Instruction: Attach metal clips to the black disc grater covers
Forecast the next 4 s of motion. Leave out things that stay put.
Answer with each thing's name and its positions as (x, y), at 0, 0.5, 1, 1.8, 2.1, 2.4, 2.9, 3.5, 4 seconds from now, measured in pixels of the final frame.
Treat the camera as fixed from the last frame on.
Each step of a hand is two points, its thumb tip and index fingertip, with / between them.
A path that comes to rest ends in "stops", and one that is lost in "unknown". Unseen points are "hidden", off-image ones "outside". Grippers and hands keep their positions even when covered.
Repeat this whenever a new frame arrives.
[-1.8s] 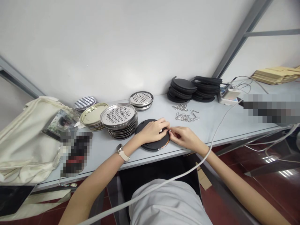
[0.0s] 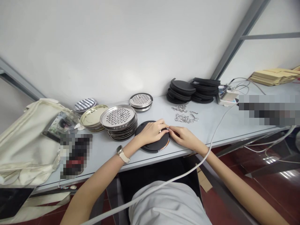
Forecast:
right hand: (170, 131)/(168, 135) (170, 133)/(170, 137) (169, 133)/(174, 137) (170, 133)/(177, 137) (169, 132)/(172, 134) (168, 130)/(171, 131) (167, 128)/(169, 129) stops

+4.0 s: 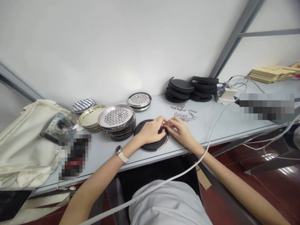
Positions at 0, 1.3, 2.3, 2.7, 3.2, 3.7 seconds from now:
black disc grater cover: (151, 136) (152, 134) (152, 127) (154, 128) (170, 117) (173, 109)
left hand: (164, 130)/(166, 124) (159, 118)/(161, 124) (136, 141)/(144, 129) (145, 135)/(154, 130) (172, 119)/(175, 113) (161, 121)/(163, 121)
right hand: (166, 126)/(166, 128) (161, 146)/(160, 126) (163, 138)/(162, 124) (165, 141)/(163, 124) (171, 124)/(171, 121) (179, 118)/(180, 118)

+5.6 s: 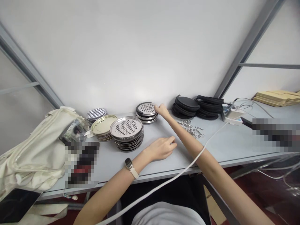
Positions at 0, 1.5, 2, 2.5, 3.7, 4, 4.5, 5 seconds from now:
shiny gold metal plate: (104, 124) (104, 124) (104, 125) (105, 124) (165, 142) (162, 144) stops
left hand: (172, 148)/(172, 149) (99, 119)/(97, 118) (93, 124)/(90, 124) (100, 120)/(89, 124) (160, 126)/(161, 127) (157, 124)/(156, 124) (97, 111)/(96, 110) unknown
right hand: (154, 106)/(156, 108) (160, 124)/(161, 127) (160, 125)/(161, 129) (160, 125)/(161, 129) (172, 116)/(171, 117) (171, 118)/(170, 119) (169, 120)/(168, 121) (169, 120)/(168, 121)

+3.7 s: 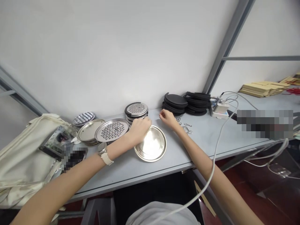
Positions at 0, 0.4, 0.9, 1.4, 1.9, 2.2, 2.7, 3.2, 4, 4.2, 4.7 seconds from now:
thin perforated grater disc: (84, 117) (84, 117) (84, 117) (85, 117) (85, 117) (81, 114) (147, 128) (153, 145) (151, 145) stops
left hand: (146, 126)/(147, 128) (143, 125)/(143, 125) (81, 116)/(81, 115) unknown
right hand: (161, 115)/(160, 116) (160, 117)/(159, 118) (158, 119)/(157, 120) (158, 119)/(157, 120) (158, 120)/(157, 121) (158, 120)/(157, 121) (158, 120)/(157, 121) (158, 121)/(157, 121) (149, 127)/(152, 130) (149, 128)/(152, 131) (147, 130)/(152, 131)

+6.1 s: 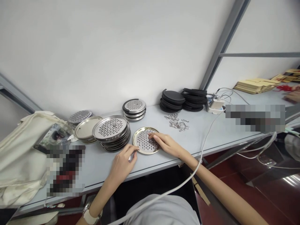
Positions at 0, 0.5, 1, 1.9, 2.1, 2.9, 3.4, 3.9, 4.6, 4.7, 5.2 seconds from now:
thin perforated grater disc: (147, 141) (147, 143) (148, 144) (152, 145) (152, 145) (152, 144) (152, 144) stops
left hand: (134, 153)/(139, 150) (141, 158)/(145, 157) (163, 159)/(161, 154) (162, 161)/(156, 133) (161, 159)/(156, 132) (159, 157)/(153, 128) (160, 157)/(153, 128) (159, 156)/(155, 135) (158, 153)/(156, 138) stops
right hand: (154, 137)/(148, 139) (156, 135)/(150, 137) (158, 133)/(157, 136) (159, 135)/(154, 135) (159, 136)/(154, 134) (153, 134)/(155, 133) (154, 135)/(157, 134) (155, 131)/(156, 133) (157, 137)/(155, 138) (158, 137)/(154, 138) (157, 138)/(154, 142)

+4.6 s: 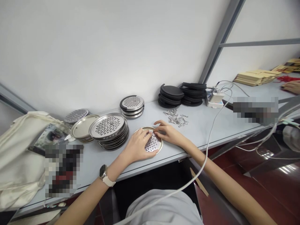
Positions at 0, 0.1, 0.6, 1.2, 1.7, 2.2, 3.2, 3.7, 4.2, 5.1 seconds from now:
left hand: (157, 150)/(155, 135) (157, 150)/(155, 135) (158, 149)/(154, 136) (142, 146)/(146, 143) (136, 156)/(142, 149) (137, 156)/(142, 149) (140, 152)/(136, 142) (138, 149)/(136, 141) (136, 155)/(134, 143) (134, 151)/(129, 141)
right hand: (156, 133)/(154, 135) (157, 134)/(153, 135) (156, 135)/(153, 138) (156, 132)/(152, 131) (157, 132)/(152, 132) (157, 133)/(152, 131) (157, 132)/(152, 131) (157, 133)/(150, 130) (158, 135)/(148, 133) (155, 136)/(147, 131)

